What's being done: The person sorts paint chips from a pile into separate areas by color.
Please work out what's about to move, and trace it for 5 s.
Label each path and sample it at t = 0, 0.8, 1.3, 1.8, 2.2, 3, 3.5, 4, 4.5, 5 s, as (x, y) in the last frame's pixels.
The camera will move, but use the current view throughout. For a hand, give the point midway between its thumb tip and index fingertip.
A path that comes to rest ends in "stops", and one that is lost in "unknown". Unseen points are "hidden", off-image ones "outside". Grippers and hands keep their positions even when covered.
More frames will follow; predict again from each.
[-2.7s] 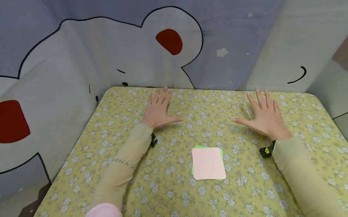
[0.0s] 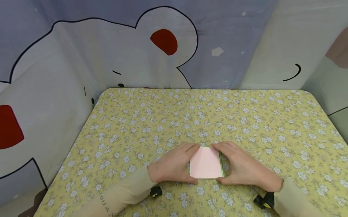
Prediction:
pink square paint chip: (206, 162) (184, 120) (179, 118) stops
pink square paint chip: hidden (206, 163) (206, 163) (206, 163) (206, 163) (206, 163) (206, 163) (206, 162) (206, 160) (204, 150)
left hand: (197, 161) (178, 121) (175, 119) (193, 142) (199, 159) (199, 162) (199, 161) (199, 161) (199, 159) (196, 150)
right hand: (212, 161) (190, 122) (186, 117) (205, 139) (213, 157) (211, 162) (211, 163) (210, 162) (210, 160) (209, 150)

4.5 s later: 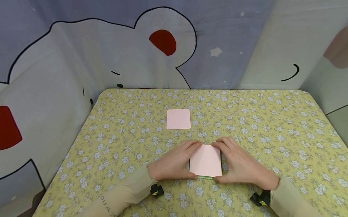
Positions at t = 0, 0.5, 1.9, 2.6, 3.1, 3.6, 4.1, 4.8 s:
pink square paint chip: (206, 160) (203, 150) (178, 117) stops
left hand: (198, 159) (196, 150) (175, 117) (172, 116) (174, 118) (180, 124) (186, 132) (194, 146)
right hand: (210, 160) (208, 150) (183, 117) (180, 118) (182, 117) (193, 120) (202, 128) (210, 142)

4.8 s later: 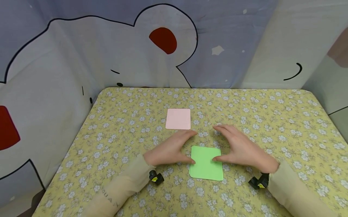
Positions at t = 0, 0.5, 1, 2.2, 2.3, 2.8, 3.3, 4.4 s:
green square paint chip: (206, 163) (206, 163) (207, 163) (208, 159) (208, 157) (211, 137) (214, 121) (215, 122)
left hand: (194, 146) (198, 158) (197, 161) (199, 158) (199, 155) (202, 136) (206, 120) (209, 121)
right hand: (211, 142) (212, 155) (211, 163) (214, 159) (214, 157) (217, 138) (220, 122) (220, 121)

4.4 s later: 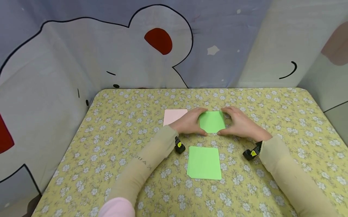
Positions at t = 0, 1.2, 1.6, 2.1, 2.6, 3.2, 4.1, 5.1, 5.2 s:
left hand: (206, 121) (202, 128) (202, 135) (200, 143) (199, 153) (197, 160) stops
right hand: (217, 121) (217, 129) (216, 134) (215, 142) (213, 151) (209, 160) stops

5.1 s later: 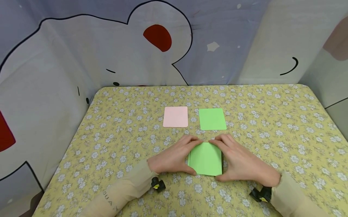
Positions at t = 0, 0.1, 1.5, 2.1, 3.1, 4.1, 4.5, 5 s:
green square paint chip: (206, 159) (206, 158) (214, 132) (214, 118) stops
left hand: (198, 156) (198, 156) (204, 131) (206, 118) (206, 119) (202, 127) (201, 135) (200, 145)
right hand: (210, 158) (210, 157) (216, 132) (216, 119) (214, 118) (215, 127) (214, 134) (212, 143)

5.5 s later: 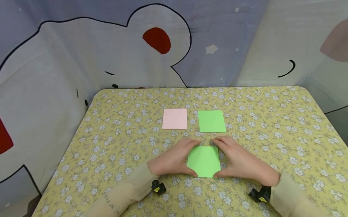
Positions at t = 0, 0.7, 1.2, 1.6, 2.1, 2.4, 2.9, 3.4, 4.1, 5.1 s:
green square paint chip: (204, 162) (204, 161) (205, 161) (206, 159) (208, 154) (209, 149) (212, 140) (214, 128) (214, 116) (211, 121)
left hand: (198, 157) (196, 159) (196, 158) (196, 158) (197, 152) (197, 148) (200, 138) (203, 127) (204, 116) (203, 120)
right hand: (210, 156) (209, 160) (209, 160) (209, 158) (211, 153) (215, 149) (216, 140) (218, 127) (217, 116) (215, 120)

